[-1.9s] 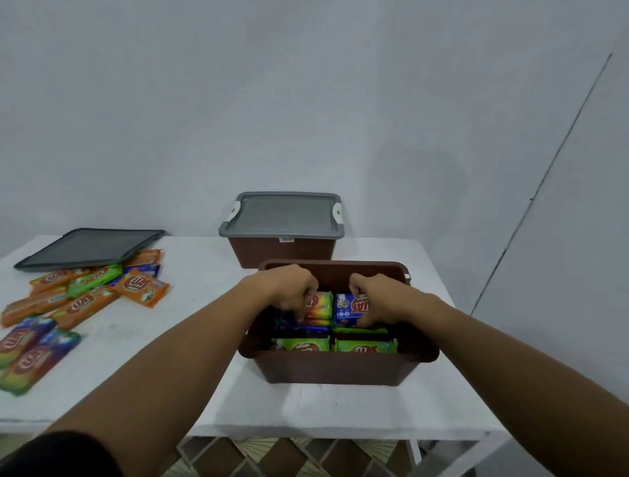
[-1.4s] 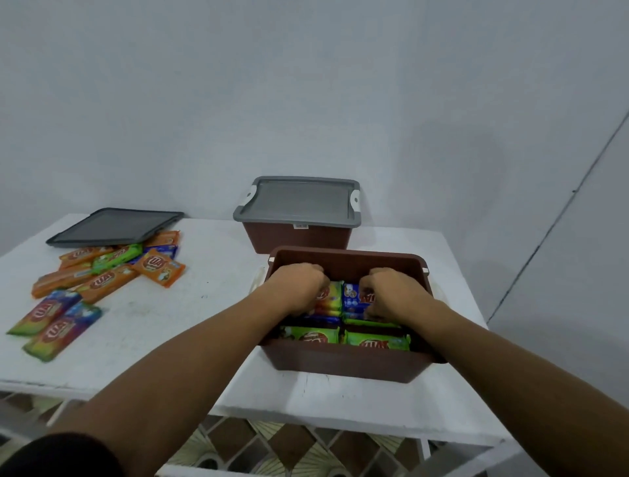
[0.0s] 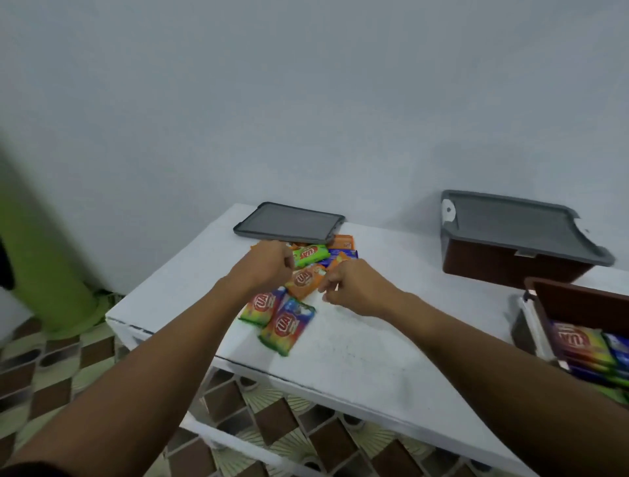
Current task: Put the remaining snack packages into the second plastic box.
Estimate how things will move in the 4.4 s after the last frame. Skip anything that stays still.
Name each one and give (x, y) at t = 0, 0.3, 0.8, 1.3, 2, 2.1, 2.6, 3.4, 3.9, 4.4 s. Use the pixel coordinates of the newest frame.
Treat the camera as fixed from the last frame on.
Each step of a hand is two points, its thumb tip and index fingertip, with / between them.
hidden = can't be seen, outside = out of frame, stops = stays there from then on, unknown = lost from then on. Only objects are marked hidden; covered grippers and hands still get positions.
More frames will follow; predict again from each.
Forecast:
rainbow snack package: (261, 305) (262, 304) (269, 307) (344, 274) (626, 372) (608, 386) (592, 387) stops
rainbow snack package: (287, 326) (283, 328) (289, 330) (388, 283) outside outside outside outside stops
orange snack package: (339, 262) (339, 262) (339, 262) (339, 262) (339, 262) (339, 262) (339, 262) (339, 262) (339, 262) (348, 272)
left hand: (281, 273)/(290, 277) (259, 293)/(257, 293) (281, 304)/(268, 296) (341, 281)/(342, 270) outside (609, 391)/(615, 383) (592, 386)/(595, 377) outside (438, 261)/(441, 264) (273, 259)/(276, 261)
right hand: (326, 295)/(321, 291) (291, 325)/(273, 306) (297, 342)/(286, 315) (388, 295)/(378, 275) outside outside outside outside (474, 266)/(473, 270) (351, 267)/(348, 266)

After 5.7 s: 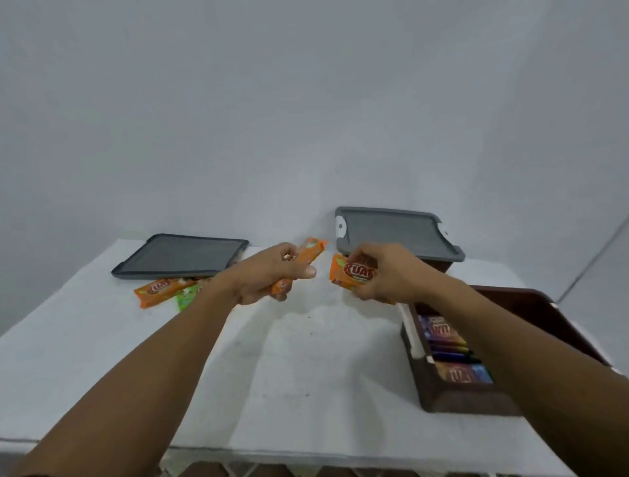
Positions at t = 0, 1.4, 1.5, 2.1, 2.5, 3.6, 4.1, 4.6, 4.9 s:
orange snack package: (298, 267) (454, 327) (453, 327) (447, 324) stops
orange snack package: (354, 273) (510, 331) (510, 331) (528, 330) stops
orange snack package: (203, 321) (203, 321) (203, 321) (203, 321) (203, 321) (191, 331) (231, 293) (433, 291) (473, 351)
green snack package: (189, 295) (189, 295) (189, 295) (189, 295) (189, 295) (196, 300) (279, 273) (511, 293) (552, 343)
left hand: (320, 273)/(300, 266) (455, 344)/(457, 314) (456, 343)/(459, 312) (422, 256)/(414, 263) (247, 260)/(247, 266) (187, 344)/(188, 324) (231, 308)/(236, 288) (440, 309)/(439, 284) (488, 369)/(480, 334)
right hand: (356, 294)/(350, 266) (503, 342)/(486, 315) (503, 343)/(486, 315) (459, 255)/(457, 256) (301, 269)/(299, 271) (205, 312)/(206, 299) (273, 286)/(273, 267) (513, 310)/(488, 288) (562, 367)/(519, 330)

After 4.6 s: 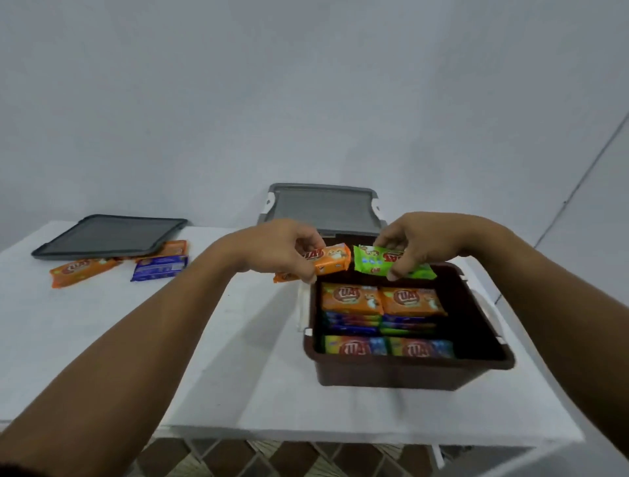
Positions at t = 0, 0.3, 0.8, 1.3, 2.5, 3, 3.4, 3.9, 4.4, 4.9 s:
orange snack package: (316, 262) (362, 323) (361, 341) (358, 344) hidden hidden hidden hidden (356, 343) (356, 343)
green snack package: (393, 263) (435, 312) (425, 345) (423, 345) hidden hidden hidden hidden (425, 345) (425, 345)
orange snack package: (84, 269) (84, 269) (84, 269) (84, 269) (84, 269) (95, 267) (102, 280) (122, 275) (283, 249) (363, 282)
blue snack package: (159, 268) (159, 268) (159, 268) (159, 268) (159, 268) (149, 269) (151, 276) (169, 272) (338, 245) (428, 285)
left hand: (315, 279)/(325, 255) (366, 340)/(373, 306) (363, 350)/(367, 327) (365, 351)/(360, 346) (103, 283)/(109, 281) (95, 275)/(86, 267) (96, 281)/(85, 273) (118, 284)/(116, 272) (280, 266)/(283, 244) (365, 298)/(367, 278)
right hand: (392, 279)/(377, 259) (438, 336)/(412, 302) (422, 354)/(405, 333) (419, 353)/(405, 346) (152, 271)/(156, 259) (139, 285)/(153, 257) (144, 290)/(160, 267) (163, 284)/(172, 256) (347, 261)/(336, 232) (424, 269)/(419, 269)

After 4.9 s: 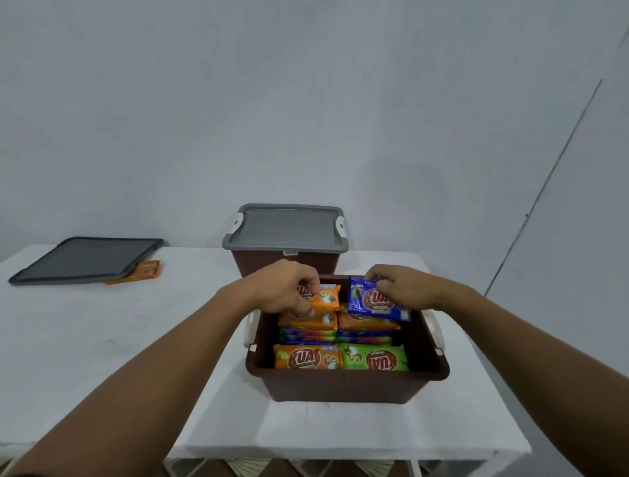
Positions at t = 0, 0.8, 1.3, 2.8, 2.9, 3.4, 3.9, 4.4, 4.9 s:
orange snack package: (313, 298) (317, 312) (317, 310) hidden hidden hidden (312, 307) stops
blue snack package: (377, 299) (362, 311) (362, 310) hidden hidden hidden (357, 306) stops
orange snack package: hidden hidden hidden (80, 267) (84, 268) (90, 266) (72, 290) (181, 270) (308, 343)
orange snack package: (140, 271) (140, 271) (140, 271) (132, 271) (131, 272) (132, 280) (146, 293) (260, 258) (372, 328)
left hand: (314, 313)/(317, 294) (316, 326)/(322, 303) (322, 319)/(323, 301) (91, 274)/(89, 259) (93, 274)/(97, 259) (104, 278)/(91, 277) (61, 296)/(99, 287) (170, 272)/(206, 263) (296, 353)/(321, 336)
right hand: (372, 284)/(369, 284) (360, 329)/(351, 289) (358, 328)/(353, 297) (127, 280)/(141, 255) (128, 281)/(133, 255) (117, 289)/(135, 272) (135, 289)/(136, 287) (237, 260)/(238, 257) (367, 352)/(349, 321)

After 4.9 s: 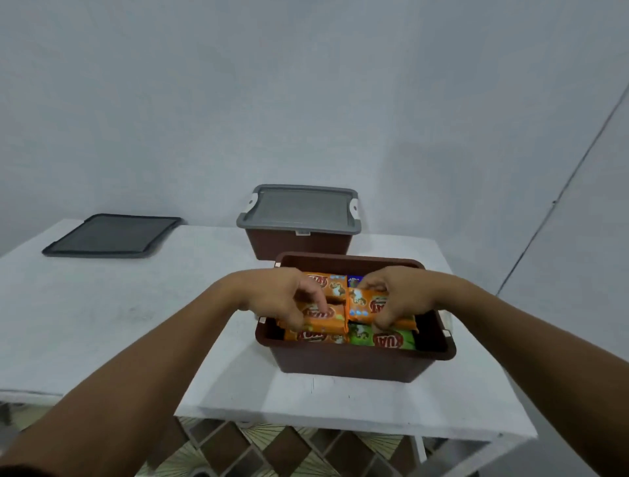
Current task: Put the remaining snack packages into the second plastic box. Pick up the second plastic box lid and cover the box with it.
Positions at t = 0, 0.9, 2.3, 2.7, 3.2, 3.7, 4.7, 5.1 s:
orange snack package: (314, 318) (316, 332) hidden hidden hidden (314, 329) stops
orange snack package: (379, 308) (381, 334) hidden hidden hidden hidden (383, 335) (383, 335)
gray plastic box lid: (114, 235) (114, 235) (114, 235) (123, 238) (123, 233) (200, 221) (353, 267) (367, 231)
left hand: (303, 327)/(328, 312) (333, 339)/(329, 335) (52, 217)/(57, 214) (70, 232)/(70, 238) (50, 227)/(56, 226) (106, 219)/(106, 218) (265, 266)/(265, 260) (251, 238)/(265, 228)
right hand: (373, 330)/(356, 300) (366, 340)/(362, 335) (142, 220)/(143, 223) (154, 230)/(154, 235) (172, 226)/(165, 220) (262, 200)/(258, 195) (435, 263)/(427, 260) (465, 240)/(458, 226)

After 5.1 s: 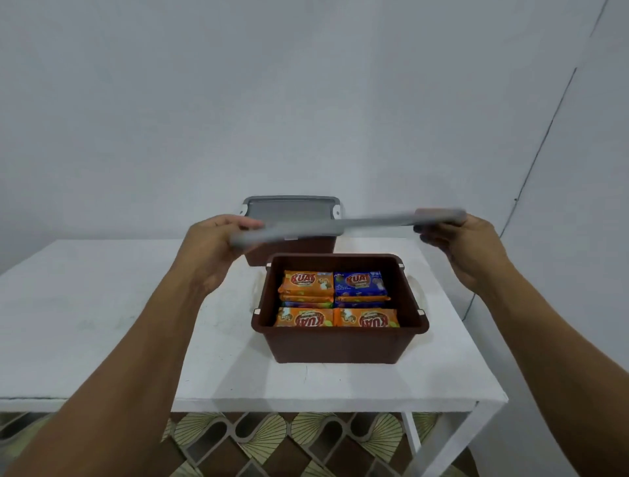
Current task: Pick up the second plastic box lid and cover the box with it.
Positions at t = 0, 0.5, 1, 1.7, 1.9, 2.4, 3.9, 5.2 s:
gray plastic box lid: (346, 226) (338, 276) (337, 288) stops
left hand: (245, 236)/(256, 227) (265, 259)/(262, 253) (268, 263)/(269, 258) (269, 269)/(272, 284) (269, 271)/(271, 283) (269, 268)/(273, 279) (272, 278)/(277, 278) (283, 289)/(280, 280)
right hand: (427, 228)/(420, 216) (408, 269)/(412, 255) (406, 280)/(410, 276) (406, 280)/(401, 288) (407, 279)/(399, 287) (408, 277)/(399, 282) (406, 303)/(402, 290) (405, 277)/(394, 289)

